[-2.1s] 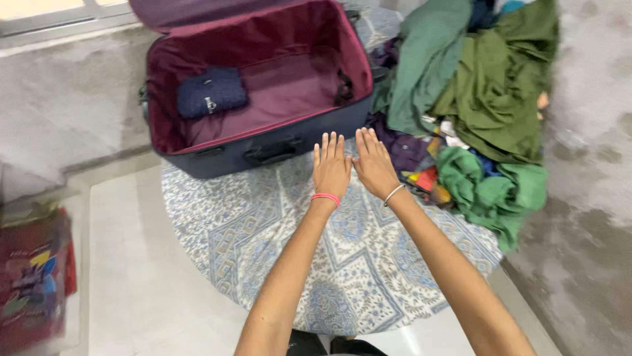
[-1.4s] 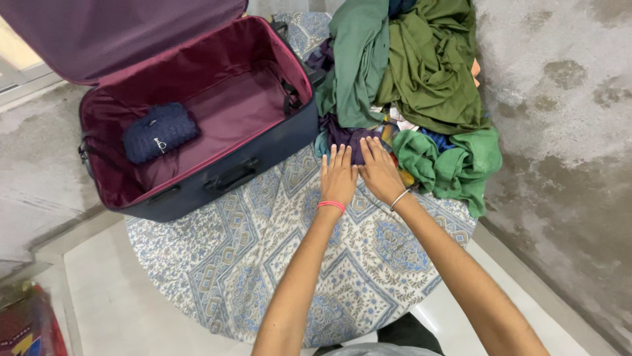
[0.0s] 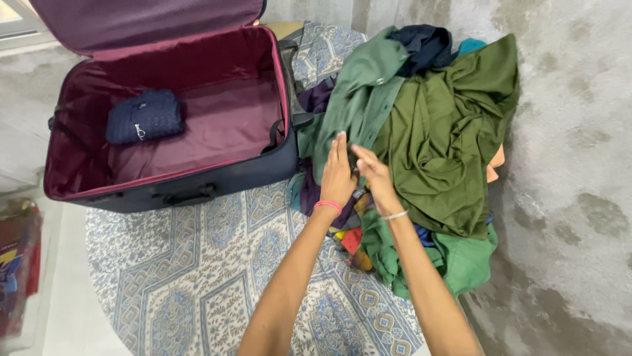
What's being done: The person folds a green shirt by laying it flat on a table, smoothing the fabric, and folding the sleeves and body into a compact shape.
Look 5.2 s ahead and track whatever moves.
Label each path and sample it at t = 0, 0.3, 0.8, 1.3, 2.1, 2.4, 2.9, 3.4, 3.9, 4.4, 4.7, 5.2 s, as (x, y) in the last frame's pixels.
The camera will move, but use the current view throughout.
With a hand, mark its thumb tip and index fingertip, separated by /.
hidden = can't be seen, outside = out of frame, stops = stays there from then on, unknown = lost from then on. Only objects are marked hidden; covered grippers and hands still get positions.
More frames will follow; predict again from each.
sage green button-up shirt: (357, 99) (350, 122) (332, 153) (344, 200) (316, 222) (312, 222) (295, 241) (270, 258) (266, 251) (263, 228) (270, 233) (282, 242)
left hand: (354, 171)/(341, 134) (344, 175)/(349, 161) (341, 207)/(344, 199) (326, 180)/(328, 167) (313, 196)/(304, 173) (297, 188)/(300, 184) (252, 215)/(268, 205) (215, 226)/(238, 216) (225, 235)/(232, 225) (217, 210)/(229, 203) (225, 224)/(185, 220) (233, 234)/(198, 223)
right hand: (358, 162)/(353, 148) (372, 161)/(362, 161) (352, 154)/(350, 132) (351, 226)/(339, 213) (321, 195)/(303, 187) (328, 188)/(322, 178) (314, 194)/(315, 183) (251, 215)/(256, 209) (259, 201)/(281, 197) (287, 272)/(291, 238) (331, 209)/(326, 204) (341, 236)/(362, 209)

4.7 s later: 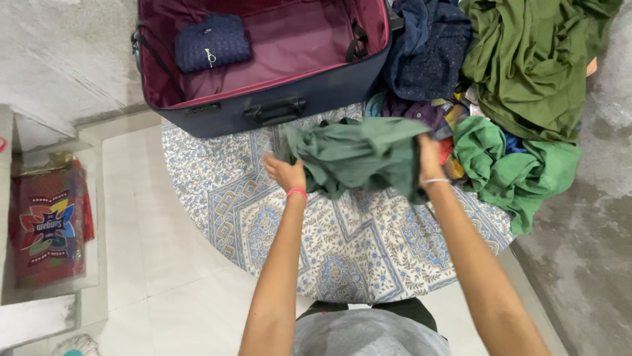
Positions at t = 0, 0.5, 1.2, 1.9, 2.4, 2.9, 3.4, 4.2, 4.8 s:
sage green button-up shirt: (355, 156) (367, 165) (362, 170) (384, 164) (389, 160) (389, 155) stops
left hand: (300, 157)/(263, 153) (317, 160)/(289, 148) (323, 167)/(313, 154) (375, 149)/(384, 137) (375, 147)/(380, 136) (382, 145)/(378, 138) (380, 128)/(379, 128) (388, 130)/(381, 125) (392, 127)/(389, 126)
right hand: (419, 129)/(410, 126) (433, 150)/(460, 119) (366, 148)/(367, 142) (405, 130)/(405, 124) (410, 151)/(404, 118) (408, 148)/(401, 139) (398, 129)/(396, 121) (398, 129)/(398, 122) (403, 130)/(402, 121)

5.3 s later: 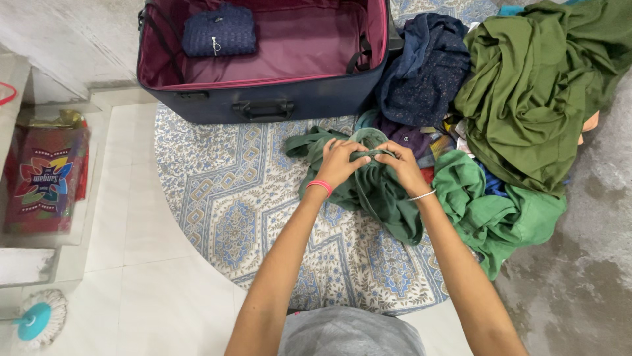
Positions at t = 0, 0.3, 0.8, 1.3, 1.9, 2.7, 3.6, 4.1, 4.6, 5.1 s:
sage green button-up shirt: (362, 183) (357, 175) (358, 166) (356, 169) (351, 170) (356, 173) (352, 172) (357, 173) (353, 170) (352, 176)
left hand: (369, 161)/(365, 154) (362, 145)/(355, 140) (353, 130)/(347, 116) (353, 160)/(354, 157) (358, 166)/(357, 163) (363, 165)/(362, 138) (364, 165)/(370, 155) (373, 152)/(364, 140) (379, 124)/(374, 119) (341, 168)/(337, 165)
right hand: (378, 157)/(375, 156) (378, 153)/(390, 139) (372, 154)/(375, 154) (371, 159)/(377, 159) (364, 166)/(368, 160) (367, 169)/(373, 163) (373, 163)/(377, 158) (376, 171)/(379, 166) (379, 174)/(381, 166) (358, 205)/(362, 206)

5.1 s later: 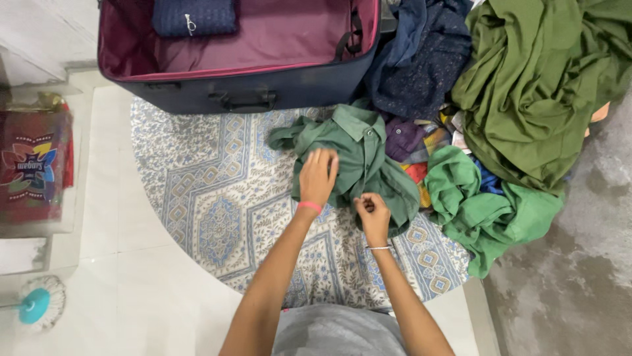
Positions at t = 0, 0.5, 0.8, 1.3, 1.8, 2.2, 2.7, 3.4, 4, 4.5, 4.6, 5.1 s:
sage green button-up shirt: (351, 166) (354, 165) (358, 149) (352, 178) (329, 184) (331, 183) (326, 181) (327, 181) (323, 180) (323, 182) (323, 181) (317, 182)
left hand: (338, 160)/(334, 156) (318, 189)/(319, 169) (302, 132)/(299, 127) (345, 158)/(344, 149) (360, 187)/(362, 176) (351, 185)/(346, 180) (354, 192)/(353, 183) (357, 188)/(358, 179) (356, 182)/(356, 176) (351, 183)/(352, 170) (351, 183)/(350, 172) (356, 179)/(362, 168)
right hand: (356, 198)/(361, 198) (415, 160)/(410, 156) (409, 119)/(414, 93) (397, 123)/(394, 110) (381, 181)/(384, 178) (382, 190)/(384, 188) (368, 191)/(374, 186) (370, 184)/(376, 181) (365, 186)/(369, 179) (357, 185)/(367, 180) (357, 186)/(367, 181) (363, 184)/(368, 181)

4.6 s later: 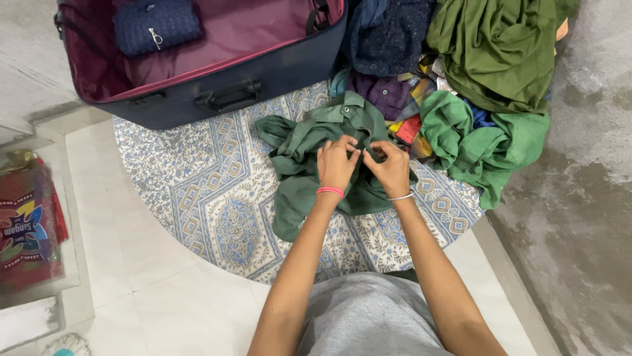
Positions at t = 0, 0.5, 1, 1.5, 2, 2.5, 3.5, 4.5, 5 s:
sage green button-up shirt: (331, 158) (327, 159) (329, 161) (330, 155) (326, 157) (327, 156) (328, 158) (337, 168) (350, 162)
left hand: (357, 152)/(354, 142) (362, 146)/(365, 135) (345, 116)/(352, 113) (325, 139)/(322, 129) (338, 160)/(329, 152) (343, 157)/(345, 153) (353, 154)/(353, 149) (381, 156)/(387, 140) (404, 142)/(398, 141)
right hand: (365, 153)/(372, 146) (371, 148)/(376, 144) (369, 154)/(376, 148) (356, 162)/(356, 151) (362, 157)/(366, 157) (355, 161)/(361, 157) (364, 158)/(369, 145) (385, 157)/(393, 143) (414, 141)/(418, 127)

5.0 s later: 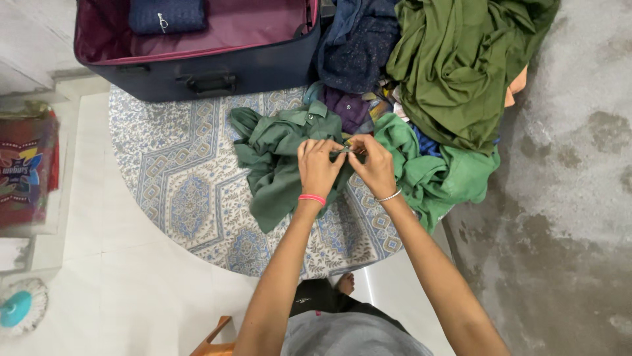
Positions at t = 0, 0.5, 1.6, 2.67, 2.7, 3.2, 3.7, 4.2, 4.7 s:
left hand: (344, 153)/(339, 151) (350, 137)/(346, 136) (323, 135)/(319, 125) (329, 144)/(320, 139) (330, 146)/(320, 141) (322, 153)/(318, 149) (323, 153)/(321, 149) (328, 147)/(324, 146) (327, 145)/(324, 145)
right hand: (352, 153)/(355, 140) (357, 139)/(361, 125) (351, 141)/(352, 138) (350, 142)/(350, 139) (349, 141)/(349, 138) (348, 145)/(348, 142) (348, 148)/(348, 145) (352, 150)/(353, 147) (347, 145)/(347, 142)

